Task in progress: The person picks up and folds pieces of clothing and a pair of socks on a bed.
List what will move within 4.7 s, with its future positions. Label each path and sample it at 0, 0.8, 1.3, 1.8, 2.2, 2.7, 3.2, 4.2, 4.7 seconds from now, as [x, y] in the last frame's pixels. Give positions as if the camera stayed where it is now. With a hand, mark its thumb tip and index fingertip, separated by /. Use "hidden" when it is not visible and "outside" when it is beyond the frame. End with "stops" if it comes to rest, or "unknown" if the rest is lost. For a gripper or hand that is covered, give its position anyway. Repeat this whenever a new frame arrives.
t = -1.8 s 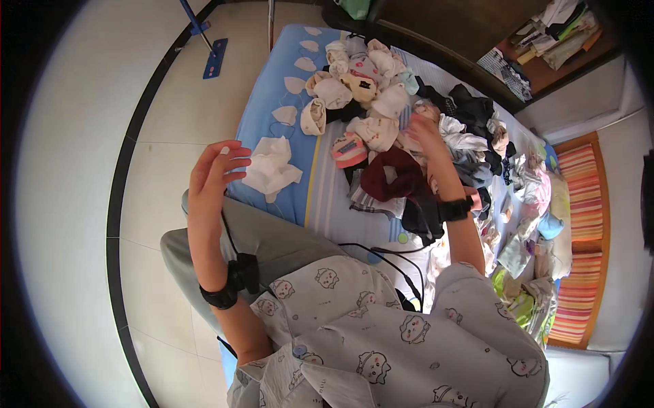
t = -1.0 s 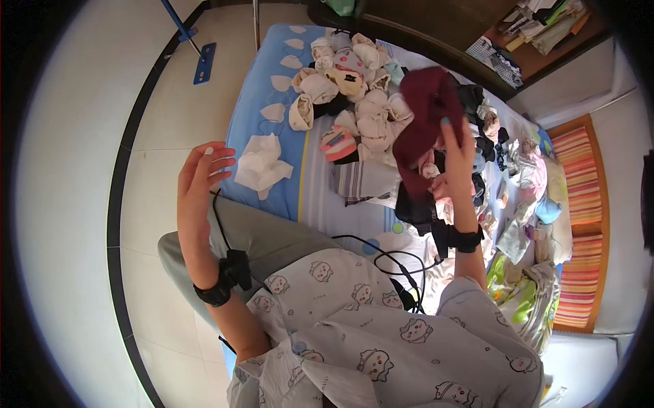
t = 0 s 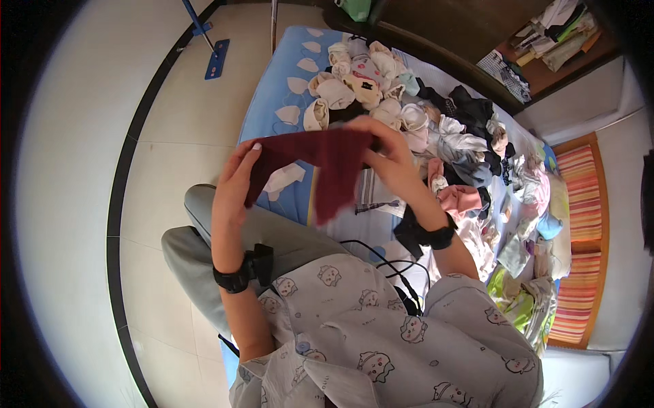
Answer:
maroon garment: [322, 161] [440, 267] stops
rolled black sock bundle: [412, 231] [412, 231] [435, 216] [461, 196] [445, 111] [405, 111] stops
pink sock: [460, 198] [460, 198] [460, 198] [460, 198] [460, 198] [455, 200] [466, 143] [422, 142] [410, 145]
black sock with label: hidden hidden hidden hidden hidden [450, 176] [474, 176] [368, 172] [320, 150]
left hand: [251, 146]/[260, 141] [247, 147]/[260, 143] [231, 144]/[243, 144] [229, 147]/[243, 143] [221, 149]/[238, 145] [212, 151]/[228, 148] [214, 151]/[231, 147] [355, 172]/[352, 162] [310, 153]/[310, 148]
right hand: [361, 153]/[350, 123] [454, 217]/[454, 205] [432, 231]/[434, 205] [457, 198]/[468, 189] [481, 151]/[472, 136] [451, 186]/[447, 162] [487, 151]/[482, 143] [450, 163]/[442, 152] [451, 186]/[448, 173]

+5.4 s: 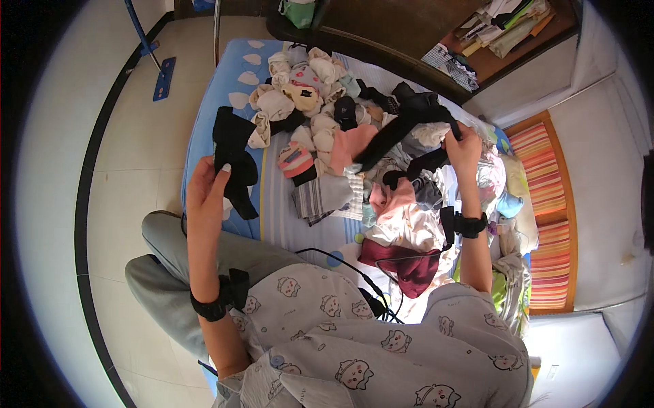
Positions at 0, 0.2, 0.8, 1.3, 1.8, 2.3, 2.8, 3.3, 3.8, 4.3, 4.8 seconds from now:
black sock with label: [235, 158] [236, 158] [237, 161] [235, 161] [254, 156] [252, 165] [246, 171] [250, 167] [250, 169] stops
plain black sock: [401, 128] [394, 128] [395, 136] [392, 112] [315, 154] [308, 187] [297, 188] [296, 184] [294, 184] [297, 182] [299, 183]
wide black fabric piece: [417, 100] [417, 100] [417, 100] [417, 100] [417, 100] [421, 104] [412, 103] [417, 80] [346, 159] [352, 162] [352, 162]
pair of sheer black stockings: [377, 97] [377, 97] [377, 97] [377, 97] [377, 97] [377, 97] [377, 97] [377, 97] [377, 97] [375, 104] [365, 123]
cream sock: [430, 134] [424, 133] [362, 181] [362, 181] [362, 181] [362, 181] [362, 181] [362, 181] hidden hidden hidden
left hand: [226, 169]/[224, 158] [226, 167]/[224, 156] [226, 169]/[223, 159] [221, 170]/[216, 161] [291, 182]/[269, 143] [276, 186]/[272, 161] [262, 192]/[257, 168] [253, 191]/[248, 165] stops
right hand: [444, 130]/[449, 121] [445, 126]/[443, 117] [447, 117]/[451, 115] [461, 104]/[455, 102] [348, 163]/[351, 147] [427, 107]/[423, 104] [413, 96]/[418, 96] [434, 66]/[423, 71] [388, 147]/[392, 146] [377, 109]/[384, 105] [382, 147]/[381, 149]

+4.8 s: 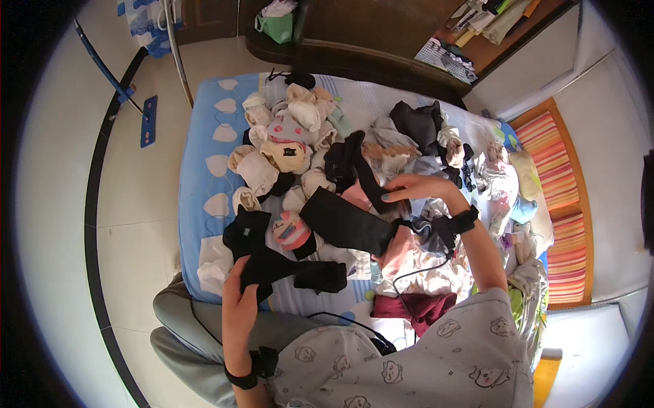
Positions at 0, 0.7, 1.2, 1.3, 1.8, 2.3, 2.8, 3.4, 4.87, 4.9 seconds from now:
black sock with label: [246, 234] [249, 228] [248, 237] [245, 234] [249, 244] [265, 271] [244, 231] stops
plain black sock: [298, 271] [294, 276] [256, 291] [240, 297] [232, 312] [206, 297] [208, 306] [212, 317] stops
pair of sheer black stockings: [364, 170] [390, 163] [370, 175] [351, 180] [280, 184] [272, 243] [177, 280] [118, 351] [110, 341] [110, 339]
left hand: [253, 288]/[246, 258] [242, 292]/[238, 258] [214, 303]/[209, 264] [199, 306]/[189, 267] [198, 308]/[196, 277] [179, 299]/[169, 269] [200, 326]/[151, 285] [107, 372]/[92, 355] [107, 351]/[97, 350] [108, 349]/[100, 352]
right hand: [386, 198]/[385, 196] [417, 165]/[406, 144] [421, 140]/[373, 117] [412, 137]/[353, 119] [320, 165]/[320, 85] [248, 261]/[224, 213] [118, 213]/[125, 198] unknown

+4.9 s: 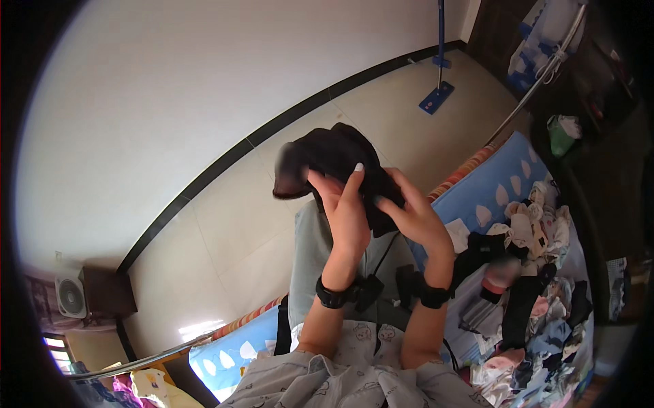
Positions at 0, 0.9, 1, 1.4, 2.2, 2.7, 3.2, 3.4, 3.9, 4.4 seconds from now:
pair of sheer black stockings: [342, 166] [348, 169] [344, 168] [339, 167] [365, 159] [372, 158] [360, 157] [359, 157] [350, 174] [358, 174]
left hand: [353, 170]/[317, 154] [352, 159]/[315, 139] [350, 158]/[316, 139] [357, 170]/[314, 138] [363, 166]/[360, 138] [395, 181]/[364, 137] [376, 173]/[346, 138] [362, 164]/[341, 134] [291, 160]/[299, 148] [282, 164]/[283, 154]
right hand: [375, 205]/[376, 174] [385, 183]/[381, 183] [375, 194]/[377, 186] [383, 196]/[376, 173] [385, 182]/[394, 170] [395, 173]/[408, 166] [379, 194]/[390, 159] [386, 198]/[393, 174] [431, 202]/[438, 189] [462, 184]/[472, 179]

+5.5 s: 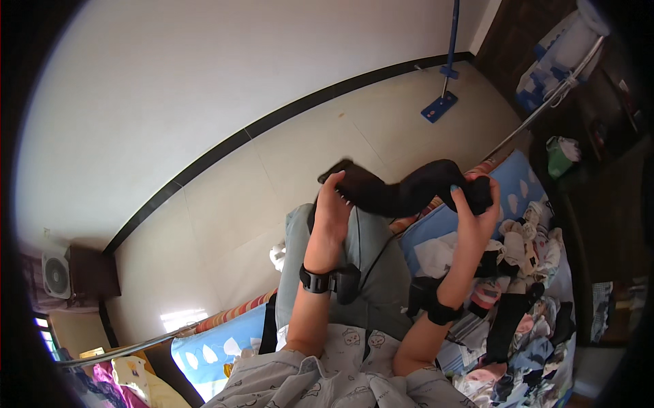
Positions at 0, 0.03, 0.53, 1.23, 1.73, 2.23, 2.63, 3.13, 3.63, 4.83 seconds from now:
pair of sheer black stockings: [407, 193] [413, 189] [427, 191] [389, 196] [388, 189] [387, 187] [388, 191] [373, 186] [388, 187] [387, 192]
left hand: [340, 172]/[348, 172] [340, 173]/[350, 175] [400, 185]/[412, 177] [375, 182]/[392, 182] [372, 176]/[390, 170] [400, 180]/[395, 167] [381, 178]/[381, 166] [362, 174]/[368, 163] [374, 172]/[378, 163] [370, 173]/[388, 176]
right hand: [454, 189]/[472, 179] [455, 189]/[473, 179] [418, 196]/[434, 174] [396, 215]/[396, 174] [398, 201]/[401, 184] [409, 182]/[415, 174] [403, 189]/[404, 173] [382, 208]/[380, 181] [381, 208]/[393, 182] [381, 204]/[384, 168]

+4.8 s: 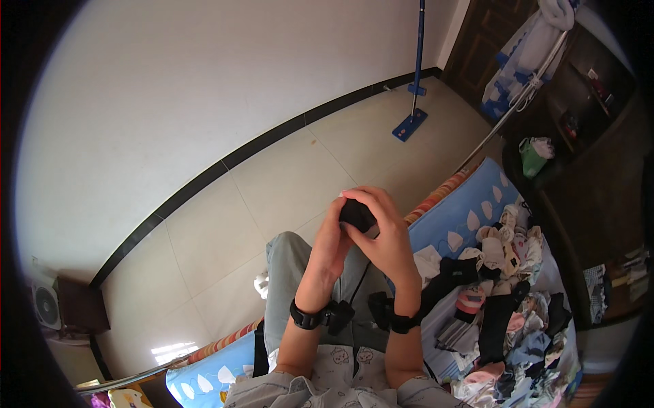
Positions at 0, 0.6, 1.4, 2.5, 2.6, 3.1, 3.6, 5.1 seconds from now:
pair of sheer black stockings: [357, 215] [365, 217] [343, 209] [354, 208] [355, 208] [365, 212] [355, 203] [370, 215]
left hand: [339, 198]/[358, 199] [349, 199]/[364, 200] [321, 195]/[343, 192] [339, 196]/[350, 194] [341, 195]/[352, 195] [353, 202]/[362, 192] [344, 192]/[352, 191] [354, 195]/[368, 196]
right hand: [351, 227]/[350, 194] [358, 221]/[362, 190] [346, 231]/[338, 189] [353, 229]/[371, 181] [348, 237]/[360, 186] [357, 234]/[369, 201] [354, 227]/[373, 177] [363, 239]/[372, 190]

